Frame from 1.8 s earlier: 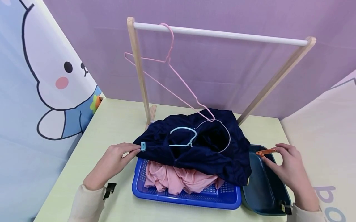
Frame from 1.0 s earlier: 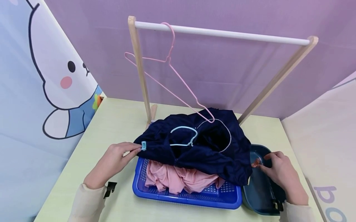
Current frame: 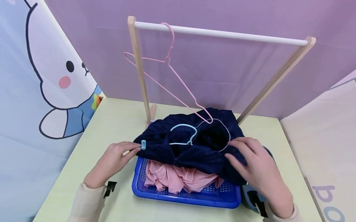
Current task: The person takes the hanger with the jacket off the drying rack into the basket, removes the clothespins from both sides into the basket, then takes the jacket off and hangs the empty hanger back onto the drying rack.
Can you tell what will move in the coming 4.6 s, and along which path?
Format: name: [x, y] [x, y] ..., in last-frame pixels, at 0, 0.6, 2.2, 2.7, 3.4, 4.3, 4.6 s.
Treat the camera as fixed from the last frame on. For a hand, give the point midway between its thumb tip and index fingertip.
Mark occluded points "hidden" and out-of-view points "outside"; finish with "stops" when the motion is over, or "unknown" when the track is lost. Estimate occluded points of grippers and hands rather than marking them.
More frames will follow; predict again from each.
light blue clothespin: [144, 144] [144, 144] [145, 143] [177, 152] [236, 153] [249, 167] [248, 166]
light blue wire hanger: [189, 144] [190, 123] [192, 141] [191, 134] hidden [191, 143] [191, 142]
navy jacket: [197, 146] [204, 137] [200, 146] [195, 133] hidden [198, 146] [198, 146]
right hand: [227, 149] [166, 147] [145, 144] [178, 153] [251, 153] [249, 169] [249, 168]

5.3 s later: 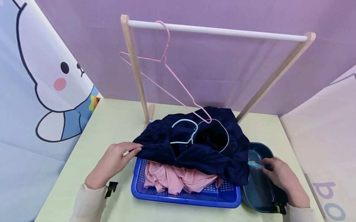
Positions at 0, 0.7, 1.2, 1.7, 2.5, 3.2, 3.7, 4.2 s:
light blue wire hanger: [190, 142] [190, 142] [190, 143] [191, 142] [190, 142] [189, 142] [183, 140] [175, 135]
right hand: [259, 168] [242, 160] [228, 163] [229, 162] [229, 160] [206, 149] [221, 153] [236, 157]

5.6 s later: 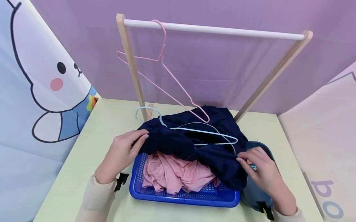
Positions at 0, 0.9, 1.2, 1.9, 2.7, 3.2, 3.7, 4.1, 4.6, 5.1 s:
light blue wire hanger: [170, 129] [176, 135] [180, 136] [181, 137] [204, 137] [230, 137] [256, 134] [260, 131] [249, 119] [240, 102]
left hand: [146, 136] [153, 138] [156, 139] [157, 141] [152, 144] [148, 146] [148, 148] stops
right hand: [238, 159] [213, 152] [201, 142] [191, 137] [217, 137] [245, 136] [275, 136] [277, 133] [264, 121] [253, 102]

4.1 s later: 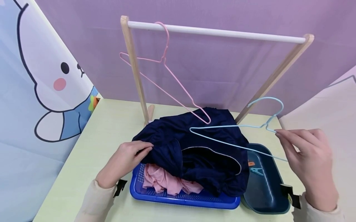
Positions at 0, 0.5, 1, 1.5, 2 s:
light blue wire hanger: [261, 133] [251, 121] [241, 104] [241, 84] [233, 66]
right hand: [278, 134] [265, 123] [254, 104] [253, 84] [245, 65]

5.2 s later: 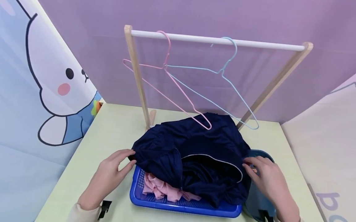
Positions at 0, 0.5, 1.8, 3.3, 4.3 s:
navy jacket: [195, 157] [195, 157] [192, 161] [187, 156] [185, 161]
left hand: [134, 158] [134, 172] [135, 175] stops
right hand: [243, 164] [230, 144] [217, 147] [190, 182] [160, 130]

